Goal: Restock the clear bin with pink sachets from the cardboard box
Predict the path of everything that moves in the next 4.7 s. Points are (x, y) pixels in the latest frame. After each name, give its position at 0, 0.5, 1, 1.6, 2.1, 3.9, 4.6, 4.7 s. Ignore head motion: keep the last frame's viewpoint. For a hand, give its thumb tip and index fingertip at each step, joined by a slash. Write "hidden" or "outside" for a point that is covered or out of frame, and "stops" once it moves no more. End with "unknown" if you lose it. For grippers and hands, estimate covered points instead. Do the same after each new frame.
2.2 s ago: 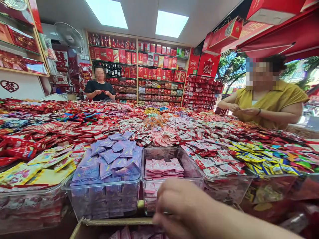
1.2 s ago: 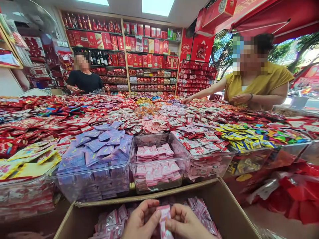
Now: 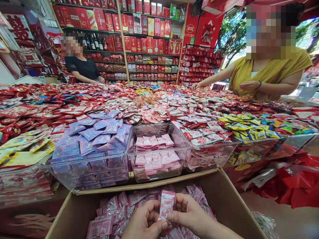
left hand: (170, 222)/(167, 211) (169, 231)/(169, 222) outside/(172, 235) outside/(173, 237) outside/(174, 238) unknown
right hand: (169, 218)/(166, 208) (179, 199)/(176, 198) (156, 154)/(159, 150) (152, 170)/(154, 168) (145, 167)/(146, 169) (134, 157)/(134, 156) (166, 221)/(167, 214) (167, 210)/(171, 210)

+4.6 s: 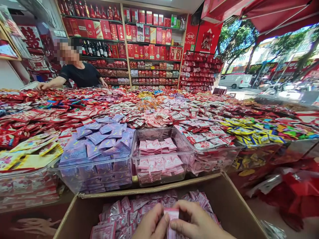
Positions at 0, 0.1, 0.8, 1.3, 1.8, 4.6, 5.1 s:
pink sachet: (171, 223) (172, 224) (176, 215) (174, 212) (169, 215) hidden hidden
left hand: (171, 212)/(171, 221) (172, 212)/(171, 215) (174, 214)/(172, 210) (174, 218)/(170, 207) (171, 212)/(163, 200) unknown
right hand: (171, 226)/(172, 218) (172, 213)/(176, 214) (181, 198)/(177, 195) (179, 203)/(182, 207) (174, 212)/(178, 215) (145, 166)/(147, 168) (146, 151)/(150, 151)

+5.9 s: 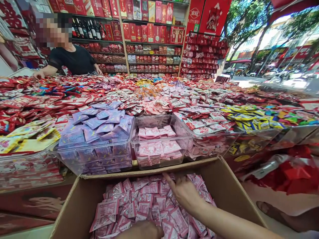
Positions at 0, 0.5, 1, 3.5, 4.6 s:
pink sachet: hidden hidden hidden (165, 218) (169, 211)
left hand: outside outside/(162, 228) (144, 224)/(153, 211) (177, 220)/(176, 223) (171, 209)/(171, 222)

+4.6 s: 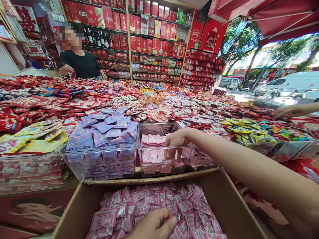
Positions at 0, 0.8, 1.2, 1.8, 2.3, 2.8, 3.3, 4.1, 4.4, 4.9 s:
pink sachet: (173, 221) (164, 167) (161, 128) hidden hidden hidden hidden hidden hidden hidden
left hand: (176, 219)/(175, 234) (158, 154)/(158, 148) (162, 123)/(162, 122) (176, 151)/(178, 147) (177, 151)/(179, 152) (176, 151)/(176, 161) (179, 150)/(177, 164) (176, 150)/(178, 162) stops
right hand: (167, 159)/(167, 159) (162, 149)/(164, 151) (163, 149)/(168, 154) (179, 143)/(177, 141) (182, 155)/(177, 149) (178, 161)/(174, 158) (174, 155)/(174, 154) (176, 238)/(174, 228) (177, 226)/(177, 224) (185, 185)/(181, 184)

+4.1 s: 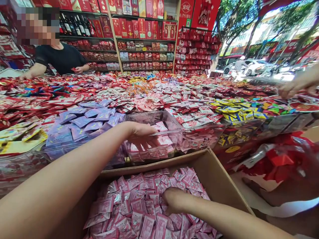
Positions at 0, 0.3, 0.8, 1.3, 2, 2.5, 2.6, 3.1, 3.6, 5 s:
pink sachet: hidden hidden (162, 184) (168, 165) (157, 187) (159, 179) (159, 182) (170, 118) hidden hidden
left hand: (160, 137)/(161, 148) (159, 138)/(162, 149) (158, 138)/(161, 149) (158, 140)/(160, 149) (158, 140)/(159, 149) (158, 140)/(156, 146) (158, 140)/(157, 147) (159, 140)/(161, 150) (160, 139)/(160, 151) (166, 135)/(166, 148)
right hand: (167, 214)/(166, 206) (167, 204)/(168, 202) (167, 169)/(165, 168) (173, 168)/(172, 158) (163, 197)/(161, 180) (165, 182)/(163, 172) (165, 183)/(162, 175) (174, 113)/(169, 114) (167, 141)/(164, 139) (166, 136)/(164, 137)

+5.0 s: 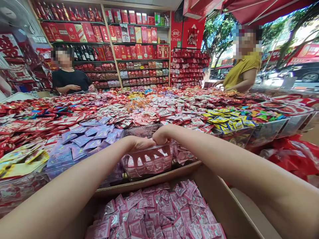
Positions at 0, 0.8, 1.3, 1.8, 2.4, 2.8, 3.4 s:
pink sachet: hidden hidden hidden hidden (172, 183) (173, 179) (152, 124)
right hand: (163, 150)/(161, 150) (162, 148)/(159, 149) (177, 209)/(172, 217) unknown

